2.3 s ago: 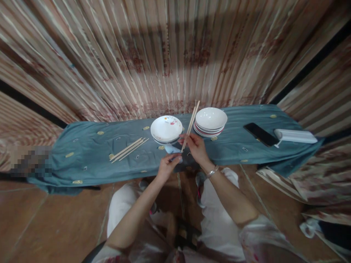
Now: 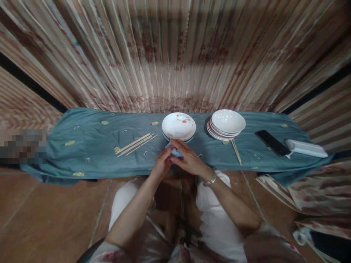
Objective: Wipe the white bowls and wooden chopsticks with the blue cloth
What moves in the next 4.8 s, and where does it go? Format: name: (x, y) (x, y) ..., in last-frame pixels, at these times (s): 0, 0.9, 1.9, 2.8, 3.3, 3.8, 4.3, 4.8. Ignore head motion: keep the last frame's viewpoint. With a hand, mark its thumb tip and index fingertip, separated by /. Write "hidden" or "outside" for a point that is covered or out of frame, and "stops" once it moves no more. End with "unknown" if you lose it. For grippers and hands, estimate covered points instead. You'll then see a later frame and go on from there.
light blue cloth: (175, 150) (158, 155) (161, 155) (161, 159) (167, 154) stops
pair of wooden chopsticks: (138, 144) (140, 143) (137, 144) (137, 144) (155, 145) (165, 143) (170, 142) (170, 143)
left hand: (172, 150)/(176, 146) (135, 150)/(137, 148) (129, 153)/(130, 151) (129, 154)/(131, 153) (154, 155)/(153, 155) (165, 153)/(165, 156) stops
right hand: (174, 158)/(170, 141) (163, 152)/(160, 149) (165, 146)/(169, 153) (165, 147)/(169, 155) (171, 142)/(165, 145) unknown

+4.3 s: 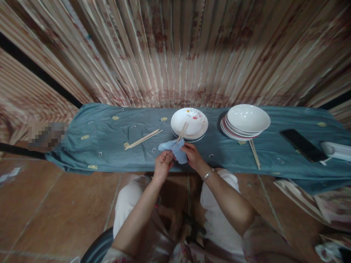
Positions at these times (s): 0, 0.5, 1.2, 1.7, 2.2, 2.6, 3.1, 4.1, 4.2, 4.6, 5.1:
light blue cloth: (175, 150) (176, 151) (183, 148) (190, 143) (186, 146) (183, 149) (189, 143) (187, 144) (184, 147) (182, 149) (187, 144)
pair of wooden chopsticks: (179, 140) (179, 141) (184, 143) (189, 146) (186, 146) stops
left hand: (174, 152)/(173, 158) (175, 152)/(173, 156) (180, 153)/(179, 158) (183, 155)/(185, 159) (182, 154)/(182, 158) (180, 153)/(181, 160) (184, 155)/(183, 158) (182, 154)/(184, 160) (181, 154)/(182, 161) (180, 153)/(182, 163) (183, 155)/(183, 158)
right hand: (178, 147)/(177, 148) (176, 150)/(178, 152) (186, 147)/(186, 148) (194, 140)/(194, 142) (189, 144)/(190, 146) (185, 147)/(185, 148) (193, 141)/(193, 142) (190, 142)/(190, 145) (187, 145)/(187, 148) (184, 147)/(185, 149) (189, 142)/(190, 145)

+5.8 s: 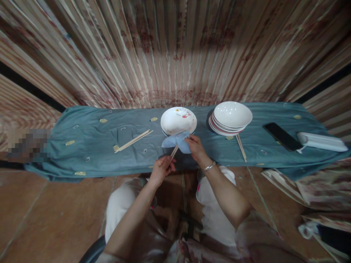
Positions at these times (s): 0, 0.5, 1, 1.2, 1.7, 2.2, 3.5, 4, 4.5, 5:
light blue cloth: (179, 142) (171, 148) (176, 142) (178, 141) (169, 150) (177, 142) (175, 171) (177, 174) (179, 172) (185, 167)
pair of wooden chopsticks: (176, 148) (172, 147) (174, 148) (174, 150) (170, 146) (174, 151) (179, 166) (182, 168) (177, 163) (173, 159)
left hand: (172, 156)/(175, 162) (169, 155)/(171, 160) (170, 156)/(171, 161) (170, 156)/(171, 162) (168, 154)/(167, 161) (171, 156)/(174, 163) (166, 157)/(170, 150) (167, 160)/(171, 157) (163, 158)/(166, 156) (159, 157)/(162, 156)
right hand: (181, 138)/(183, 141) (174, 145)/(175, 148) (179, 139)/(180, 142) (181, 137)/(183, 140) (169, 150)/(171, 152) (181, 137)/(183, 141) (173, 162)/(175, 164) (172, 165)/(176, 167) (175, 163)/(179, 163) (181, 156)/(183, 156)

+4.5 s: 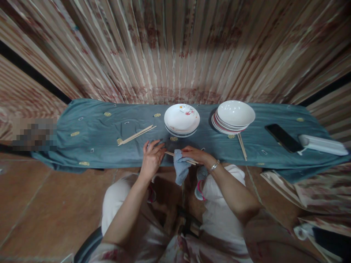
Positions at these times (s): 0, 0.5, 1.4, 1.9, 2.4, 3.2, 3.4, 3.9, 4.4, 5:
light blue cloth: (181, 166) (186, 162) (170, 148) (182, 136) (174, 147) (186, 136) (185, 136) (181, 139) (192, 132) (175, 145)
pair of wooden chopsticks: (179, 157) (175, 153) (174, 139) (180, 141) (177, 141) (184, 144) (183, 145) (180, 144) (181, 142) (178, 143)
left hand: (165, 152)/(168, 151) (162, 151)/(164, 150) (172, 152)/(172, 160) (175, 155)/(177, 158) (174, 152)/(177, 158) (179, 155)/(178, 157) (178, 154)/(176, 159) (175, 153)/(175, 158) (172, 152)/(172, 157) (175, 151)/(173, 157)
right hand: (178, 157)/(181, 158) (183, 151)/(185, 151) (171, 149)/(169, 150) (185, 134)/(183, 134) (176, 147)/(175, 147) (189, 132)/(189, 132) (189, 133)/(189, 133) (184, 137)/(185, 137) (196, 128)/(195, 129) (177, 144)/(177, 144)

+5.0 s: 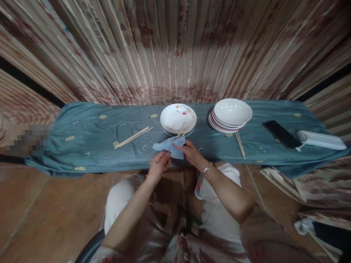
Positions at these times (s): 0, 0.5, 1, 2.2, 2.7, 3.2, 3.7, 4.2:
light blue cloth: (171, 147) (183, 136) (186, 134) (182, 136) (173, 144) (172, 147) (176, 162) (189, 177)
pair of wooden chopsticks: (174, 144) (180, 146) (181, 146) (180, 147) (177, 144) (179, 136) (178, 151) (186, 167)
left hand: (172, 153)/(170, 159) (174, 155)/(175, 158) (176, 157)/(177, 160) (176, 156)/(178, 161) (174, 154)/(176, 160) (172, 153)/(174, 161) (162, 146)/(166, 140) (172, 154)/(173, 151)
right hand: (173, 145)/(174, 145) (186, 132)/(187, 133) (188, 129)/(190, 131) (185, 132)/(185, 133) (176, 141)/(177, 144) (174, 144)/(174, 148) (174, 158)/(176, 158) (180, 169)/(186, 165)

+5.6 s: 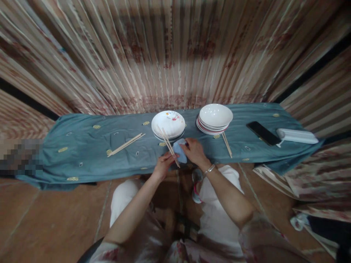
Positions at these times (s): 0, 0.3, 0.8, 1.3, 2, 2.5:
light blue cloth: (179, 150) (180, 150) (185, 159) (185, 159) (185, 159) (179, 157)
pair of wooden chopsticks: (169, 147) (174, 147) (181, 151) (174, 150) (167, 150) (167, 150)
left hand: (178, 156)/(179, 157) (181, 157)/(183, 158) (185, 163)/(187, 164) (181, 161)/(183, 161) (171, 161)/(174, 162) (174, 162)/(177, 162)
right hand: (180, 143)/(182, 145) (181, 142)/(176, 138) (179, 141)/(180, 146) (202, 133)/(199, 131) (177, 165)/(165, 156) (181, 150)/(181, 144)

